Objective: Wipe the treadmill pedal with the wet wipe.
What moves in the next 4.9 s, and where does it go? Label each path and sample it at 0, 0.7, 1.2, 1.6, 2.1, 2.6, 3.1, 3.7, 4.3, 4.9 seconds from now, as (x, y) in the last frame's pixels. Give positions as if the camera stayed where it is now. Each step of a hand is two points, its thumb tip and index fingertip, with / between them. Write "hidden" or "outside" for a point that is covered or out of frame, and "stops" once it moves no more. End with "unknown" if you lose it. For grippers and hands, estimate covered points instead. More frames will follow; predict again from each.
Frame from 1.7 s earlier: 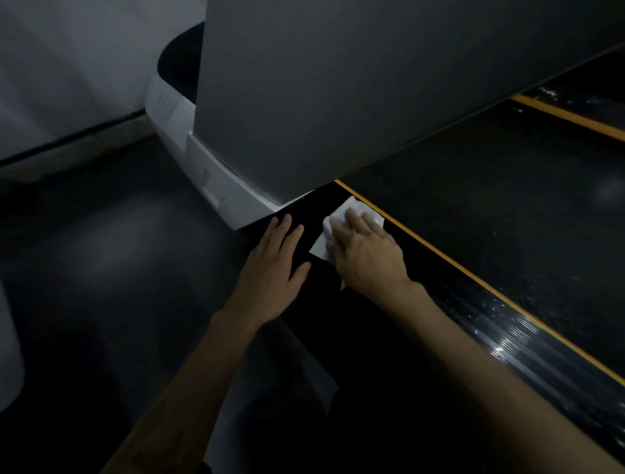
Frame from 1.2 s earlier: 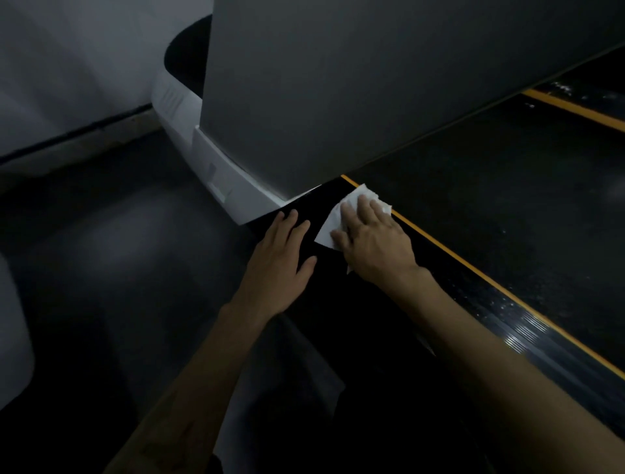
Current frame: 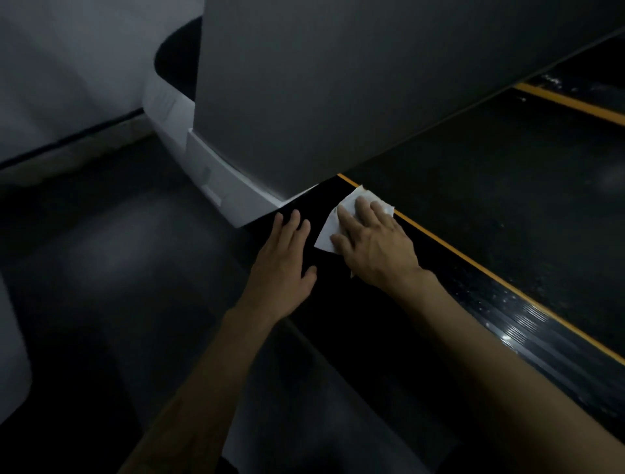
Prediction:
white wet wipe: (352, 217) (347, 227) (349, 221) (350, 226) (354, 239) (339, 237) (353, 243) (344, 244) (359, 261) (351, 249)
left hand: (314, 264)/(303, 216) (328, 265)/(304, 214) (331, 264)/(304, 213) (331, 265)/(306, 212) (320, 265)/(305, 214) stops
right hand: (336, 234)/(344, 203) (332, 244)/(333, 218) (336, 238)/(341, 208) (336, 244)/(346, 211) (337, 263)/(348, 227) (327, 259)/(324, 222) (338, 269)/(347, 232) (319, 275)/(331, 237) (326, 300)/(354, 259) (324, 284)/(342, 241)

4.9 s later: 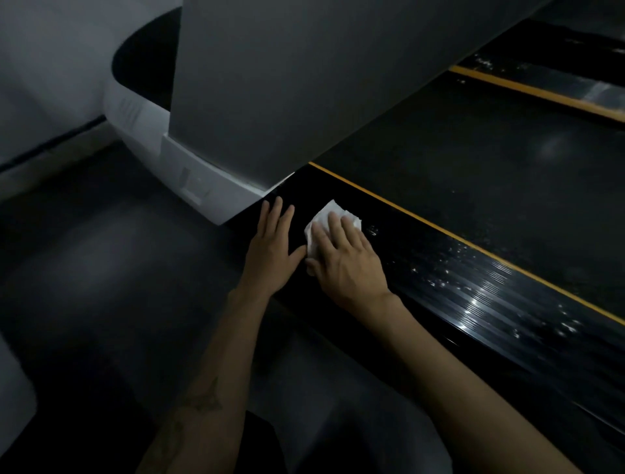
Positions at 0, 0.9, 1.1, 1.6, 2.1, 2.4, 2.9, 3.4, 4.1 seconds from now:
white wet wipe: (330, 226) (337, 242) (332, 232) (346, 241) stops
left hand: (304, 245)/(288, 203) (308, 243)/(289, 205) (306, 243)/(289, 204) (312, 235)/(307, 210) stops
right hand: (310, 259)/(321, 220) (318, 275)/(338, 239) (326, 268)/(328, 227) (340, 276)/(349, 238) (338, 276)/(346, 237) (336, 281)/(344, 242) (340, 263)/(348, 233) (335, 270)/(351, 246) (336, 266)/(348, 238)

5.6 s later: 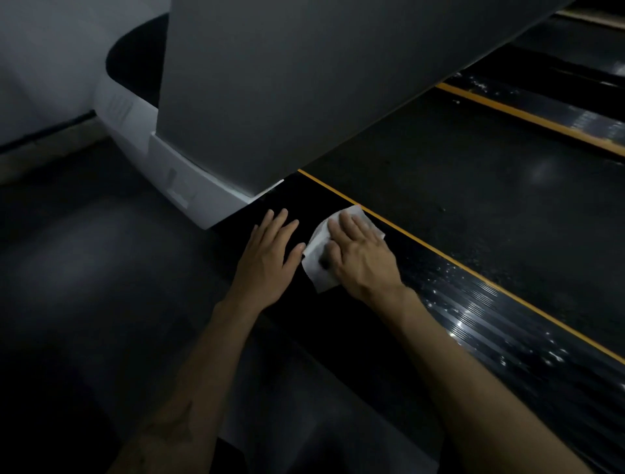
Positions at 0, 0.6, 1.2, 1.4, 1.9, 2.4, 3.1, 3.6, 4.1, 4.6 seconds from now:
white wet wipe: (333, 244) (331, 242) (335, 238) (327, 237) (342, 242) (335, 246) (342, 249) (345, 248) (350, 257) (345, 255)
left hand: (298, 243)/(294, 219) (296, 245)/(296, 219) (296, 244)/(295, 218) (295, 244)/(295, 218) (301, 244)/(297, 218) (300, 244)/(298, 219) (302, 245)/(302, 220) (305, 243)/(302, 220) (306, 244)/(306, 223) (309, 245)/(307, 221)
right hand: (331, 239)/(333, 223) (327, 244)/(329, 222) (330, 239)/(346, 219) (326, 240)/(335, 227) (334, 245)/(358, 218) (330, 251)/(345, 230) (343, 250)/(350, 228) (347, 247)/(360, 222) (351, 258)/(366, 234) (348, 258)/(354, 234)

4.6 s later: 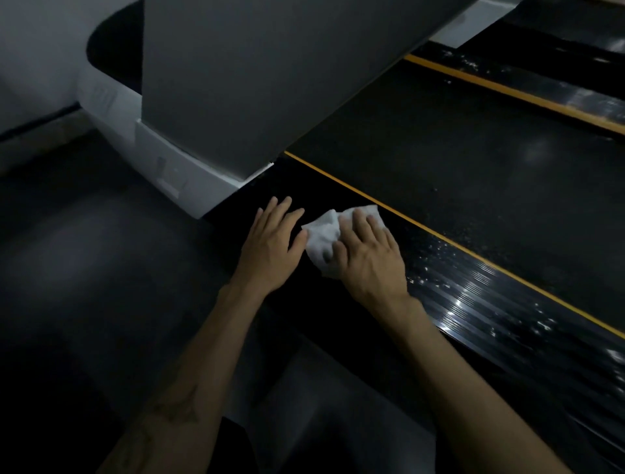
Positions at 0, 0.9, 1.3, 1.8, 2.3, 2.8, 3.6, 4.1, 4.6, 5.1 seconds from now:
white wet wipe: (337, 237) (342, 243) (338, 249) (331, 251) (332, 249) (341, 263) (349, 269) (338, 258) (350, 267) (360, 270)
left hand: (301, 229)/(299, 205) (301, 231)/(299, 207) (303, 231)/(300, 207) (303, 231)/(300, 208) (304, 232)/(301, 209) (304, 232)/(301, 209) (305, 234)/(308, 211) (306, 233)/(308, 210) (312, 234)/(317, 213) (320, 236)/(318, 213)
right hand: (340, 239)/(346, 215) (341, 251)/(354, 226) (334, 260)/(347, 235) (330, 269)/(339, 240) (327, 270)/(340, 233) (330, 294)/(352, 256) (333, 309)/(354, 264) (322, 299)/(340, 249) (343, 296)/(368, 254) (335, 301)/(369, 258)

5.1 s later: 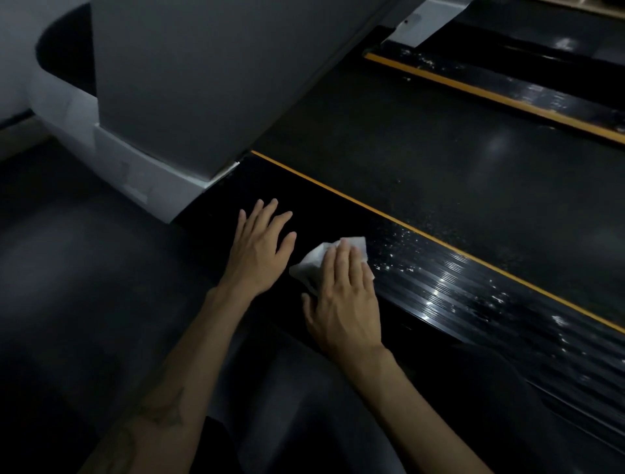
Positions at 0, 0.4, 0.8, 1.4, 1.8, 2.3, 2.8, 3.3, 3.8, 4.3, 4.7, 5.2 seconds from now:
white wet wipe: (329, 261) (326, 252) (328, 249) (331, 259) (333, 254) (328, 240) (333, 255) (335, 247) (330, 248) (338, 251) (333, 247) (333, 237)
left hand: (289, 231)/(287, 208) (290, 232)/(287, 209) (295, 231)/(298, 210) (308, 211)/(311, 194) (308, 218)/(308, 197) (315, 214)/(311, 201) (315, 215)/(321, 195) stops
right hand: (307, 292)/(337, 249) (307, 277)/(336, 239) (305, 268)/(337, 227) (301, 280)/(346, 241) (305, 274)/(346, 236) (307, 256)/(337, 222) (326, 256)/(355, 232) (319, 255)/(350, 234) (323, 247)/(348, 221) (325, 262)/(354, 244) (323, 256)/(347, 235) (331, 232)/(347, 211)

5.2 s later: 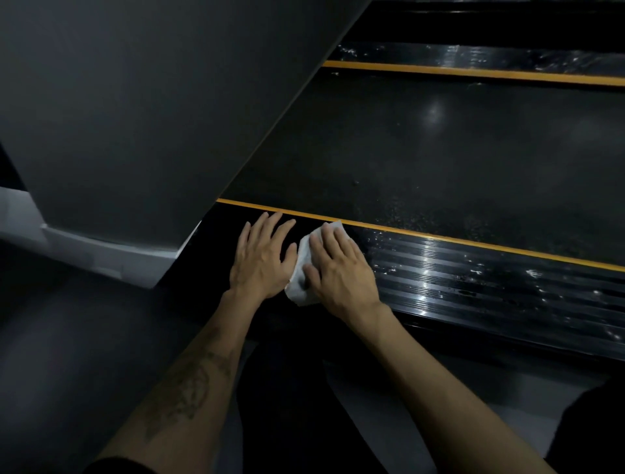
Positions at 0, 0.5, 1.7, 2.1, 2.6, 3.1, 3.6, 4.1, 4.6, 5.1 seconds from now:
white wet wipe: (311, 262) (321, 256) (336, 263) (334, 262) (340, 253) (356, 262) (339, 267) (335, 270) (361, 274) (347, 268)
right hand: (309, 261)/(317, 231) (322, 247)/(337, 218) (335, 258)/(355, 229) (334, 258)/(347, 225) (347, 243)/(362, 217) (360, 254)/(382, 230) (339, 262)/(359, 236) (340, 265)/(355, 236) (367, 269)/(392, 243) (347, 263)/(375, 238)

